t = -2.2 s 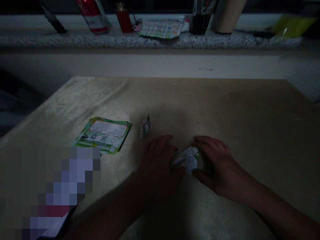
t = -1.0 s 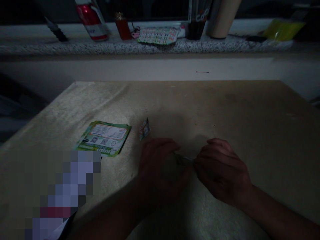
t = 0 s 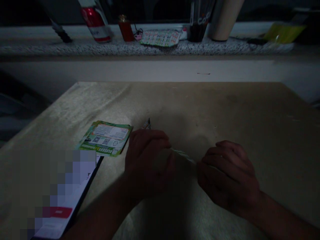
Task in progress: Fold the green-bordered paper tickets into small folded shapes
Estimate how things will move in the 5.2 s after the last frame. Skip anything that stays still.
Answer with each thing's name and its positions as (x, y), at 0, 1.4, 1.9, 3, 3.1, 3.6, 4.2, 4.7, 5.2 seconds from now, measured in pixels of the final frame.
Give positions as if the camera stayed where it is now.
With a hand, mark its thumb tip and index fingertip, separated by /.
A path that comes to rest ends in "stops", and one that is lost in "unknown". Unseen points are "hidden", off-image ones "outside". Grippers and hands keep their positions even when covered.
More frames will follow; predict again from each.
green-bordered folded paper ticket: (184, 155) hidden (191, 168) (192, 176) (193, 169) (190, 169) (184, 168) stops
left hand: (169, 151)/(171, 148) (191, 177)/(193, 183) (188, 164)/(188, 167) (191, 163)/(187, 167) (189, 162)/(187, 166) (187, 158)/(185, 162) (183, 160)/(186, 158) (182, 180)/(187, 166) (182, 179)/(187, 168)
right hand: (200, 170)/(200, 173) (214, 148)/(213, 151) (198, 167)/(199, 171) (201, 174)/(210, 184) (202, 168)/(207, 179) (196, 163)/(203, 173) (190, 169)/(190, 167) (193, 177)/(188, 167) (194, 177)/(188, 169)

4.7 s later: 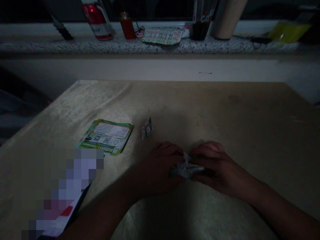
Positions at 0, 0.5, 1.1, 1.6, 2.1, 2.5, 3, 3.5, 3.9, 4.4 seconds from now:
green-bordered folded paper ticket: (187, 168) (187, 168) (186, 164) stops
left hand: (183, 180)/(188, 166) (183, 179)/(188, 168) (180, 173)/(184, 174) (181, 176)/(183, 175) (181, 171)/(182, 172) (179, 169)/(180, 170) (182, 167)/(181, 166) (181, 164)/(178, 163) stops
right hand: (194, 178)/(189, 167) (194, 177)/(189, 168) (195, 172)/(190, 169) (195, 173)/(190, 169) (195, 169)/(189, 167) (195, 171)/(188, 167) (194, 167)/(189, 167) (193, 162)/(195, 165) stops

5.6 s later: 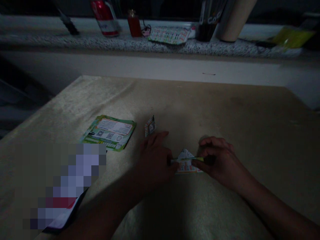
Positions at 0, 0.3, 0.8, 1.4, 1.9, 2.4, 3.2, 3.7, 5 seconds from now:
green-bordered folded paper ticket: (187, 162) (187, 164) (188, 163) (194, 157) (195, 158) (193, 154) (192, 157) (197, 163) (192, 169)
left hand: (176, 165)/(172, 165) (170, 164)/(167, 165) (181, 168)/(180, 156) (192, 163)/(185, 158) (193, 165)/(180, 152) (186, 159)/(179, 145) (188, 159)/(189, 153) (195, 162)/(192, 165) (195, 157)/(188, 164)
right hand: (196, 161)/(199, 161) (202, 161)/(207, 160) (197, 163)/(195, 158) (195, 163)/(200, 158) (197, 164)/(206, 157) (201, 160)/(204, 140) (200, 163)/(199, 155) (194, 168)/(195, 171) (192, 177)/(204, 187)

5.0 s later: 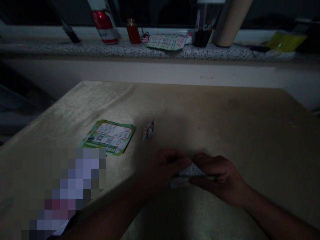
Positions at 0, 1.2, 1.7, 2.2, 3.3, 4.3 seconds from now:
green-bordered folded paper ticket: (190, 173) (192, 161) (193, 153) (184, 150) (185, 155) (189, 175)
left hand: (193, 161)/(186, 168) (186, 165)/(187, 163) (185, 163)/(176, 141) (190, 160)/(187, 173) (196, 171)/(197, 174) (190, 170)/(191, 172)
right hand: (191, 180)/(202, 190) (201, 164)/(198, 159) (206, 167)/(205, 162) (200, 168)/(194, 166) (196, 172)/(200, 181) (198, 173)/(198, 175)

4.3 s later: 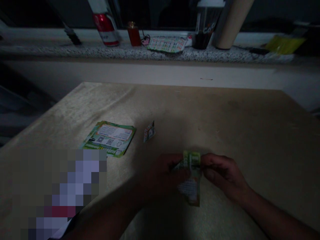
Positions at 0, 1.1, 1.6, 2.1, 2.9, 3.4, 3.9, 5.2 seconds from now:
green-bordered folded paper ticket: (190, 177) (187, 197) (185, 199) (184, 197) (189, 178) (188, 169) (186, 168) (185, 164)
left hand: (192, 171)/(192, 173) (195, 194)/(190, 194) (196, 197)/(191, 197) (197, 195)/(196, 196) (194, 176)/(191, 165) (175, 183)/(176, 173) (177, 178)/(178, 174) (175, 164)/(174, 166)
right hand: (199, 175)/(199, 177) (199, 180)/(204, 194) (198, 191)/(206, 204) (204, 196)/(206, 201) (200, 179)/(211, 189) (201, 169)/(205, 174) (199, 181)/(194, 178) (196, 168)/(197, 173)

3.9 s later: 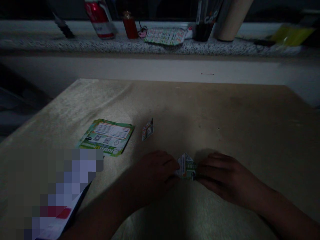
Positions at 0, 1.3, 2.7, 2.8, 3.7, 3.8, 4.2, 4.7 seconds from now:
green-bordered folded paper ticket: (186, 167) (185, 163) (185, 162) (185, 161) (191, 168) (192, 171) (195, 174) (197, 179)
left hand: (177, 177)/(178, 174) (174, 163)/(174, 165) (173, 164)/(175, 164) (173, 164)/(175, 164) (180, 170)/(183, 168) (184, 175)/(187, 171) (188, 177)/(189, 179) (189, 183)/(193, 184)
right hand: (199, 180)/(195, 177) (197, 167)/(197, 172) (196, 169)/(191, 169) (197, 171)/(191, 170) (200, 174)/(198, 173) (200, 176)/(198, 175) (198, 178)/(198, 179) (199, 179)/(197, 182)

